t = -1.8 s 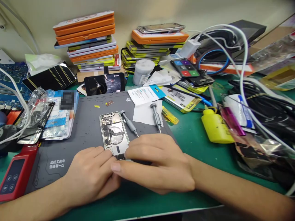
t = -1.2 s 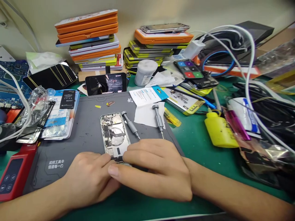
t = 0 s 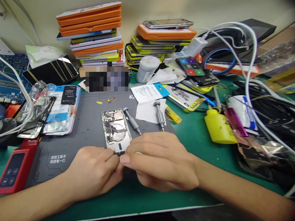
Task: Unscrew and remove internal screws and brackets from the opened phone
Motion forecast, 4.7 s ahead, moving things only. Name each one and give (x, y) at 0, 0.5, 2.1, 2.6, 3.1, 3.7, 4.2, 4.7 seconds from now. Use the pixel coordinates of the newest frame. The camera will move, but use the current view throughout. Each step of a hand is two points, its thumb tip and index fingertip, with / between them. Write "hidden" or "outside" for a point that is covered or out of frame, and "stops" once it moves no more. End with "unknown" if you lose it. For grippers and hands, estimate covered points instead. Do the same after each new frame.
grey precision screwdriver: hidden hidden hidden hidden hidden (141, 152) (145, 146) (149, 138)
left hand: (122, 162)/(113, 172) (123, 160)/(111, 173) (122, 161)/(113, 171) (123, 162)/(113, 171) (122, 164)/(112, 173) (123, 162)/(114, 170) (127, 164)/(124, 158) (116, 153)/(117, 158)
right hand: (136, 167)/(121, 160) (133, 167)/(135, 170) (139, 164)/(121, 161) unknown

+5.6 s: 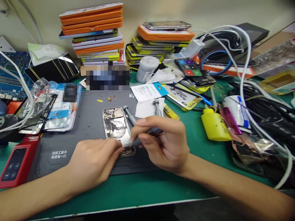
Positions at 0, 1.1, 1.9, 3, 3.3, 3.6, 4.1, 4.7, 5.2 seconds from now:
grey precision screwdriver: (147, 134) hidden hidden (130, 141) (131, 138) (131, 136) (132, 133) (131, 139) (127, 141)
left hand: (119, 149)/(118, 151) (119, 153)/(115, 159) (122, 151)/(121, 152) (128, 175)/(122, 176) (128, 176)/(119, 179) (127, 168)/(119, 172) (114, 141)/(113, 148) (110, 141)/(113, 148) (112, 143)/(114, 151)
right hand: (139, 139)/(134, 128) (137, 157)/(120, 154) (131, 149)/(120, 143) (121, 148)/(117, 130) (118, 153)/(108, 144) (131, 152)/(111, 145) (128, 139)/(120, 121) (123, 147)/(118, 127) (121, 149)/(114, 132)

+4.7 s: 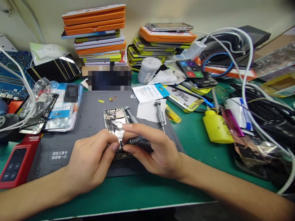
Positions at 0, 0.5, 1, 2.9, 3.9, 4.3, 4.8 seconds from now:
grey precision screwdriver: (134, 141) (130, 142) (137, 135) hidden (151, 129) (163, 124) (158, 120)
left hand: (112, 142)/(114, 149) (114, 144)/(116, 152) (117, 142)/(118, 147) (129, 152)/(124, 151) (126, 150)/(125, 149) (126, 150)/(127, 150) (129, 151)/(132, 147)
right hand: (126, 148)/(121, 127) (123, 150)/(117, 133) (130, 142)/(125, 122) unknown

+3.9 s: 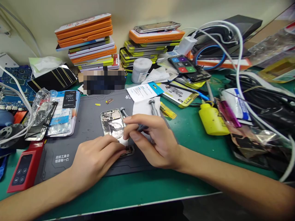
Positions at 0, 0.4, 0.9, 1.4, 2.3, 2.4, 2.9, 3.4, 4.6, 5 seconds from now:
grey precision screwdriver: (140, 128) (151, 122) (152, 119) (158, 116) (133, 119) (124, 133) (115, 153) (142, 95) hidden (122, 119)
grey precision screwdriver: (126, 116) (126, 116) (126, 116) (126, 116) (126, 116) (126, 116) (126, 116) (126, 116) (135, 115) (131, 113)
small black phone speaker module: hidden hidden hidden hidden (95, 129) (95, 129) (92, 132) hidden (80, 137) (80, 137)
left hand: (122, 150)/(122, 149) (123, 149)/(125, 149) (125, 150)/(129, 147) (128, 155)/(126, 145) (95, 127)/(93, 127) (93, 127)/(90, 128) (92, 136)/(88, 133) (106, 142)/(99, 146) (123, 160)/(117, 153) (122, 161)/(120, 156)
right hand: (132, 135)/(124, 122) (148, 121)/(145, 108) (144, 114)/(141, 101) (150, 112)/(150, 94) (135, 116)/(137, 91) (127, 134)/(127, 107) (116, 153)/(106, 139) (138, 104)/(133, 94) (133, 115)/(134, 114) (131, 116)/(129, 108)

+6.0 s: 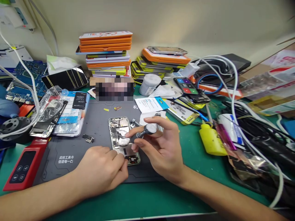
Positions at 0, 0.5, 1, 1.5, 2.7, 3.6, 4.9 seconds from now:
grey precision screwdriver: (141, 134) (139, 133) (136, 129) (133, 134) (121, 141) (129, 135) (121, 142)
left hand: (124, 160)/(116, 170) (116, 154)/(108, 166) (116, 154)/(111, 163) (108, 159)/(107, 167) unknown
right hand: (136, 139)/(147, 124) (138, 138)/(144, 120) (138, 128)/(141, 111) (130, 141)/(136, 119) (118, 148)/(112, 133) (130, 142)/(131, 117) (129, 146)/(118, 132)

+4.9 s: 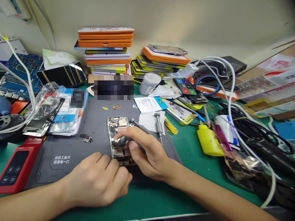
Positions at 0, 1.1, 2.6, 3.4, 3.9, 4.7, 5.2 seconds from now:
grey precision screwdriver: (121, 142) (142, 134) (136, 126) (129, 129) (129, 129) (131, 126) (131, 127)
left hand: (125, 171)/(113, 180) (118, 154)/(123, 146) (108, 150)/(112, 151) (110, 149)/(111, 152) (109, 152)/(112, 152) (100, 131)/(98, 134) (95, 122)/(93, 124)
right hand: (129, 146)/(118, 132) (144, 139)/(149, 116) (134, 125)/(137, 108) (129, 129)/(128, 111) (128, 129)/(127, 112) (131, 126)/(130, 109) (131, 128)/(130, 110)

